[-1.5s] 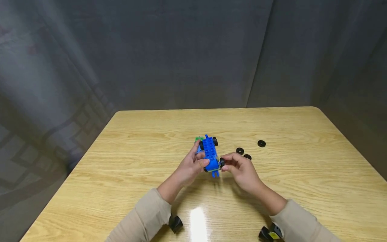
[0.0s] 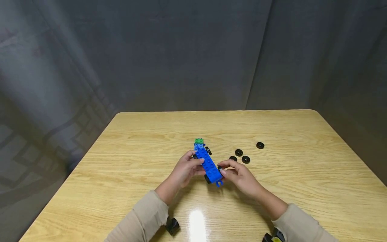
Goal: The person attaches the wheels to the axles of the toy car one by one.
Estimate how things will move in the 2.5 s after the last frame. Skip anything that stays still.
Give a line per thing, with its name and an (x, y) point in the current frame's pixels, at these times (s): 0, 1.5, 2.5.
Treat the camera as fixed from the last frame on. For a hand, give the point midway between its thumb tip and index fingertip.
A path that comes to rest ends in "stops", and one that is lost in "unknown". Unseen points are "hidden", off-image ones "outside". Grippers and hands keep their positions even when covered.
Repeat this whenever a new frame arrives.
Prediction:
dark blue toy car: (209, 166) (189, 156) (174, 152)
left hand: (205, 159) (181, 154) (169, 156)
right hand: (222, 170) (205, 153) (181, 144)

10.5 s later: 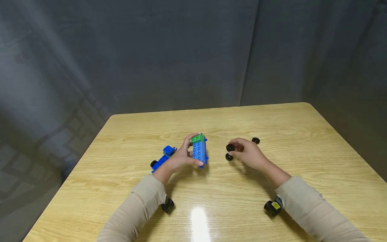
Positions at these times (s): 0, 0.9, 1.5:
light blue and green toy car: (200, 151) (205, 154) (207, 157)
black toy wheel: (230, 148) (223, 146) (220, 146)
left hand: (202, 148) (209, 151) (210, 154)
right hand: (232, 149) (225, 146) (222, 147)

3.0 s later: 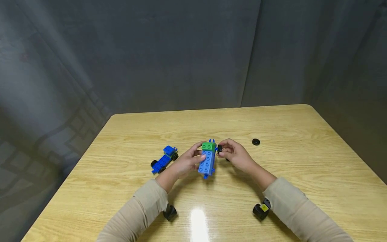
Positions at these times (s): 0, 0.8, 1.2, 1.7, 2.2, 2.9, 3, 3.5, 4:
black toy wheel: (220, 149) (218, 149) (218, 144) (219, 142) (219, 144) (216, 143) (215, 142) (213, 140) (212, 140)
right hand: (222, 150) (220, 151) (220, 146) (221, 143) (222, 144) (230, 149) (231, 151) (232, 157) (231, 158)

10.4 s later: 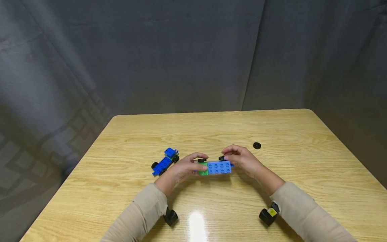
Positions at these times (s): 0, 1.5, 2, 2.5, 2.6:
light blue and green toy car: (215, 167) (205, 155) stops
black toy wheel: (222, 159) (209, 143) (207, 143) (203, 142) (203, 142)
left hand: (210, 164) (203, 156) stops
right hand: (226, 156) (244, 149) (240, 153) (236, 156) (236, 157)

